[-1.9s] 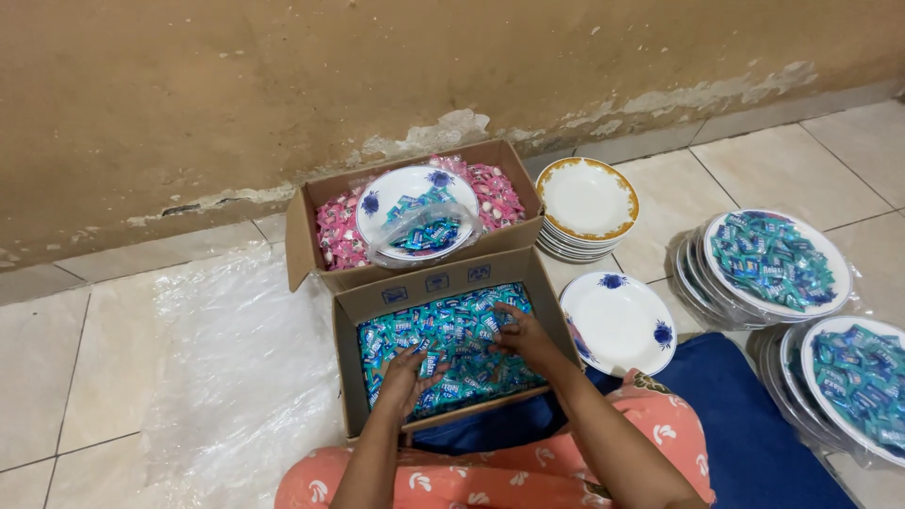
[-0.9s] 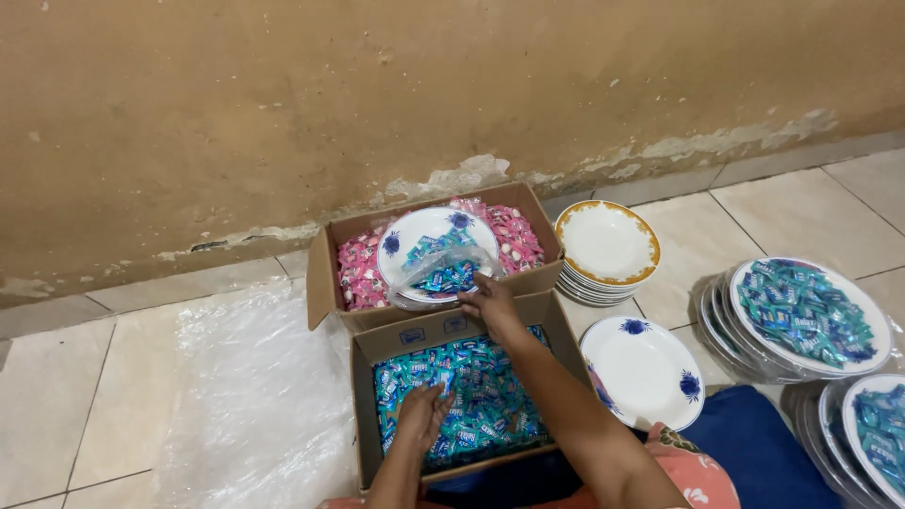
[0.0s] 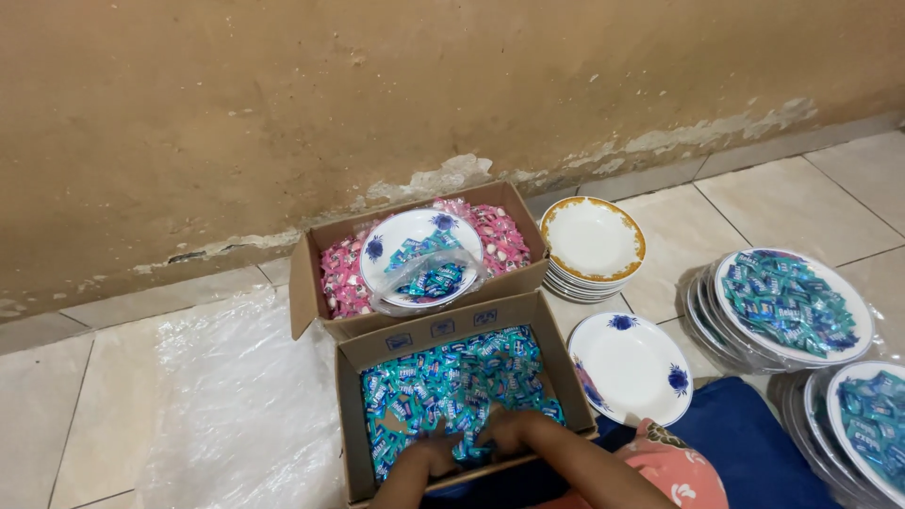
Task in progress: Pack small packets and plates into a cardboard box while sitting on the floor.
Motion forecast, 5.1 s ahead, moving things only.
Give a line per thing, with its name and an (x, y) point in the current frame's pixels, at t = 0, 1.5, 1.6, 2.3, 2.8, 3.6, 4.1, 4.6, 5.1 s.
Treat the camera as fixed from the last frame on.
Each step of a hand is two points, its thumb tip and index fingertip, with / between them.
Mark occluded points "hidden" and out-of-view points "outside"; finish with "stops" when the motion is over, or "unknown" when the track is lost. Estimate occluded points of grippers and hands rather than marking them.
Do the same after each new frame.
handful of blue candy packets: hidden (429, 417) (429, 416) (449, 321) hidden hidden hidden hidden hidden
left hand: (456, 469)/(463, 433) (430, 419)/(435, 405) (432, 420)/(435, 404) (439, 328)/(436, 321) (437, 325)/(424, 305) (482, 448)/(480, 422) unknown
right hand: (495, 464)/(473, 446) (509, 441)/(507, 432) (494, 421)/(488, 407) (508, 377)/(516, 358) (506, 362)/(500, 353) (420, 292)/(420, 283) (417, 297)/(418, 289) (428, 294)/(433, 295) (495, 455)/(494, 448)

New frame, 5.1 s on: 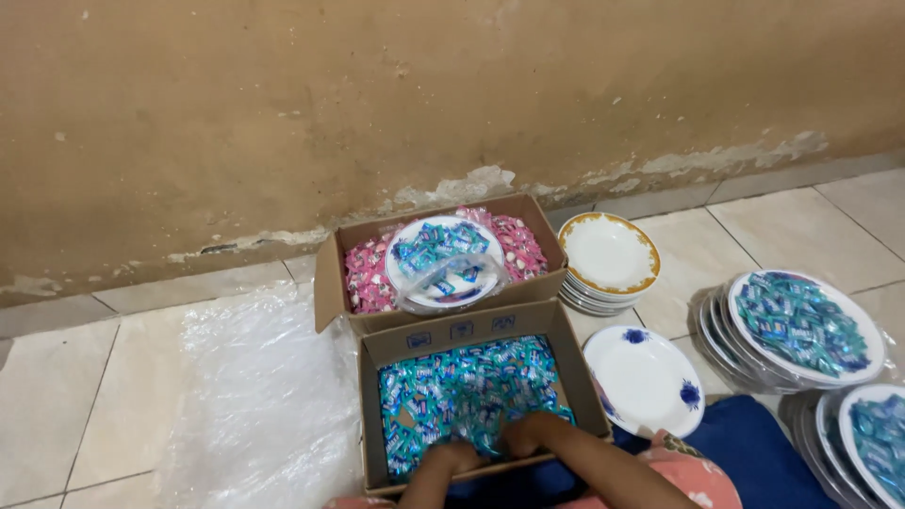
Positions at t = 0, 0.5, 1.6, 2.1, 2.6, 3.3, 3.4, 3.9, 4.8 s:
left hand: (490, 457)/(474, 454) (459, 437)/(465, 424) (435, 409)/(426, 397) (445, 402)/(436, 395) (452, 300)/(445, 293) (441, 456)/(464, 447) (438, 454)/(460, 428) (439, 403)/(437, 385) (440, 394)/(431, 384)
right hand: (508, 456)/(506, 450) (500, 432)/(481, 410) (473, 286)/(486, 280) (495, 296)/(487, 286) (502, 434)/(492, 412) (513, 446)/(486, 437) (510, 439)/(481, 420) (495, 390)/(498, 371) (470, 283)/(473, 269)

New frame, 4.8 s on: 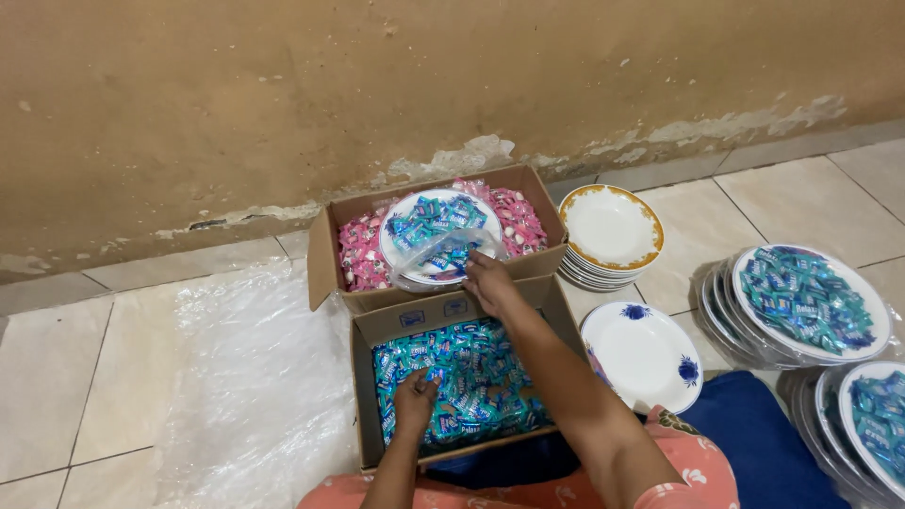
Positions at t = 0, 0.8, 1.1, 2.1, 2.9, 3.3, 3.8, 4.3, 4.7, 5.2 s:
handful of blue candy packets: hidden hidden hidden (530, 355) (526, 354) (519, 344) (471, 261) hidden hidden hidden
handful of blue candy packets: hidden hidden hidden hidden hidden (430, 385) (449, 301) hidden hidden hidden
left hand: (438, 377)/(429, 365) (465, 383)/(457, 355) (447, 438)/(451, 422) (448, 445)/(444, 437) (439, 436)/(443, 392) (426, 371)/(433, 368) (443, 299)/(436, 285) (444, 304)/(436, 291) (448, 441)/(444, 440) (452, 424)/(462, 413)
right hand: (469, 264)/(472, 250) (487, 423)/(471, 396) (486, 441)/(473, 436) (529, 366)/(527, 334) (528, 361)/(534, 337) (511, 346)/(517, 335) (478, 260)/(477, 252) (492, 352)/(483, 339) (499, 441)/(483, 434) (505, 430)/(493, 428)

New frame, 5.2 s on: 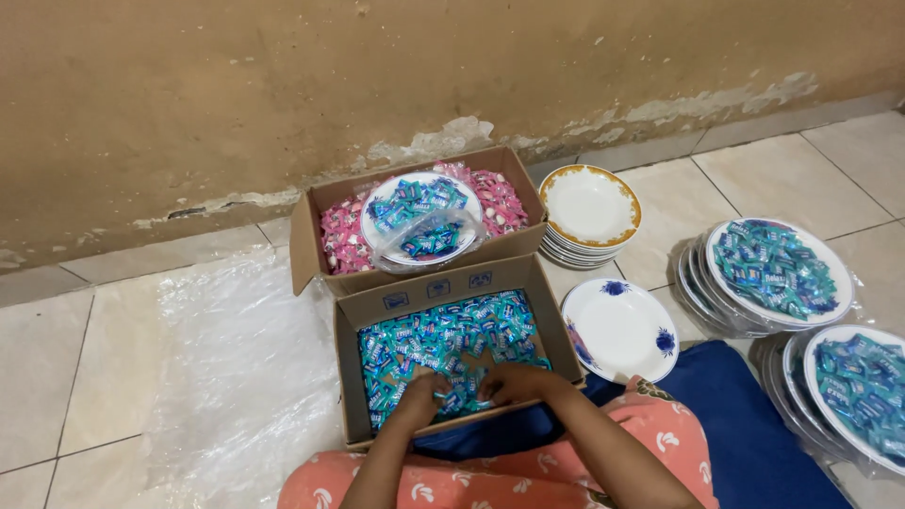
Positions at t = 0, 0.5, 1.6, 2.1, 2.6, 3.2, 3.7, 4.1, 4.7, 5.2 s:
handful of blue candy packets: hidden hidden hidden hidden hidden hidden (440, 383) (429, 370) (426, 365) (421, 278)
left hand: (441, 399)/(451, 388) (431, 374)/(429, 364) (428, 368)/(422, 359) (410, 252)/(415, 249) (458, 411)/(437, 395) (450, 415)/(450, 411) (444, 403)/(450, 377) (436, 375)/(436, 366) (433, 369)/(429, 364) (421, 274)/(419, 281)
right hand: (492, 403)/(481, 401) (489, 356)/(486, 354) (459, 229)/(469, 226) (474, 343)/(467, 335) (479, 413)/(467, 400) (487, 406)/(481, 407) (490, 409)/(479, 406) (486, 407)/(477, 403) (479, 336)/(483, 333) (484, 340)/(492, 343)

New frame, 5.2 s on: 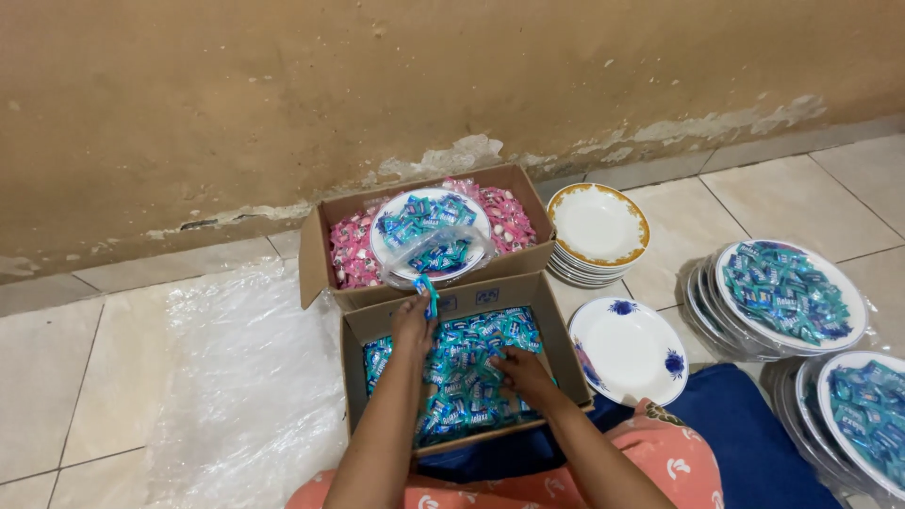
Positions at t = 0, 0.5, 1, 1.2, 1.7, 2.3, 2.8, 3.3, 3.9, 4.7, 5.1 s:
handful of blue candy packets: (499, 363) (482, 301) hidden hidden hidden hidden hidden hidden hidden hidden hidden
handful of blue candy packets: hidden hidden hidden hidden hidden (502, 359) (506, 362) (504, 361) (459, 278) hidden hidden
left hand: (426, 290)/(424, 296) (411, 258)/(411, 256) (408, 299)/(413, 288) (444, 374)/(435, 359) (446, 434)/(457, 431) (432, 377)/(428, 375) (447, 366)/(436, 356) (422, 256)/(414, 257) (459, 406)/(458, 390) (471, 413)/(473, 397) (473, 417)/(474, 401)
right hand: (488, 358)/(496, 361) (482, 293)/(483, 300) (481, 277)/(481, 262) (475, 356)/(467, 329) (490, 429)/(475, 420) (498, 367)/(497, 351) (505, 368)/(500, 351) (509, 370)/(497, 352) (459, 278)/(456, 263) (409, 266)/(421, 255) (429, 278)/(433, 265)

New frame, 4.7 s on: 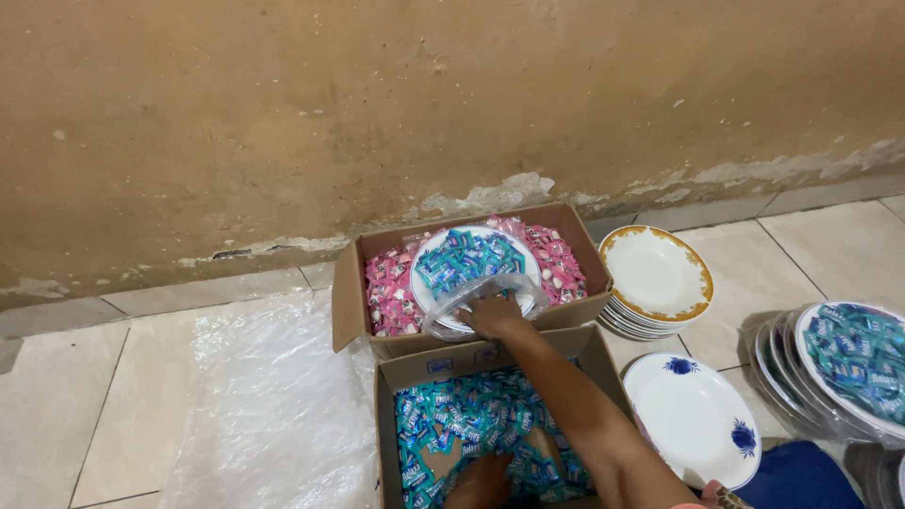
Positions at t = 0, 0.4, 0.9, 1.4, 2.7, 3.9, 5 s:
handful of blue candy packets: hidden hidden hidden hidden (470, 429) (492, 359) hidden
left hand: (512, 477)/(513, 456) (513, 482)/(513, 461) (499, 491)/(504, 470) (491, 500)/(498, 481) (477, 438)/(466, 422) (484, 357)/(481, 359) (481, 498)/(478, 492)
right hand: (452, 310)/(463, 297) (473, 325)/(476, 308) (484, 321)/(478, 304) (534, 484)/(544, 481) (536, 419)/(538, 411) (532, 503)/(508, 473) (531, 498)/(529, 480)

